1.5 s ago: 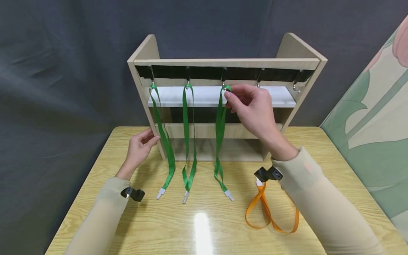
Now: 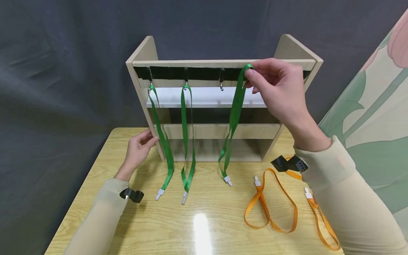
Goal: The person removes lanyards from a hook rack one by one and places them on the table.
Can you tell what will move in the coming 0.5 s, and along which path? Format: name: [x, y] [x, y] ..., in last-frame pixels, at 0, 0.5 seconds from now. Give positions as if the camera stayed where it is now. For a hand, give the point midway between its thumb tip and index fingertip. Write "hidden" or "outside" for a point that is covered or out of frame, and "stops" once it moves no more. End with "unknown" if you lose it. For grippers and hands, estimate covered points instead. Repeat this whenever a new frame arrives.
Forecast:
green lanyard with white clip: [233, 126] [237, 117]
right hand: [251, 71] [257, 62]

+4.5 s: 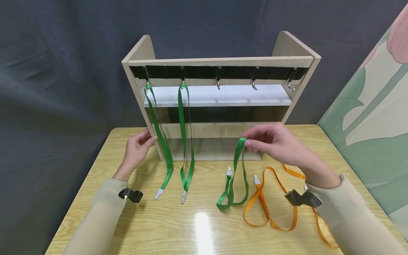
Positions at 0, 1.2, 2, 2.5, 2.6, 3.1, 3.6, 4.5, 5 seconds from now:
green lanyard with white clip: [233, 181] [232, 184] [232, 187] [231, 190] stops
right hand: [248, 143] [242, 145] [242, 158] [241, 171] [241, 174] [240, 185] [241, 192] [243, 199] [243, 191]

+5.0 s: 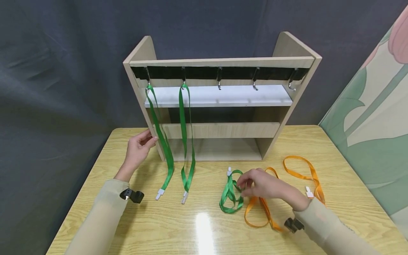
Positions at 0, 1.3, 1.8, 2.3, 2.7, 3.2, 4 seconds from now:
right hand: [244, 192] [211, 137] [198, 110] [190, 95] [187, 92] [189, 90] [190, 81]

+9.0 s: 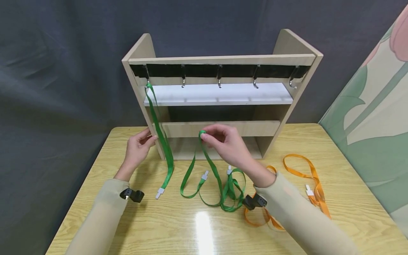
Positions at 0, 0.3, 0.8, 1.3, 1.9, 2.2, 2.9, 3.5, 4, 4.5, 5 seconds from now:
green lanyard with white clip: [201, 174] [199, 171] [200, 176] [199, 182] stops
right hand: [205, 136] [205, 134] [207, 147] [209, 166] [209, 191] [210, 196] [213, 199] [207, 181] [192, 162] [184, 136] [165, 110]

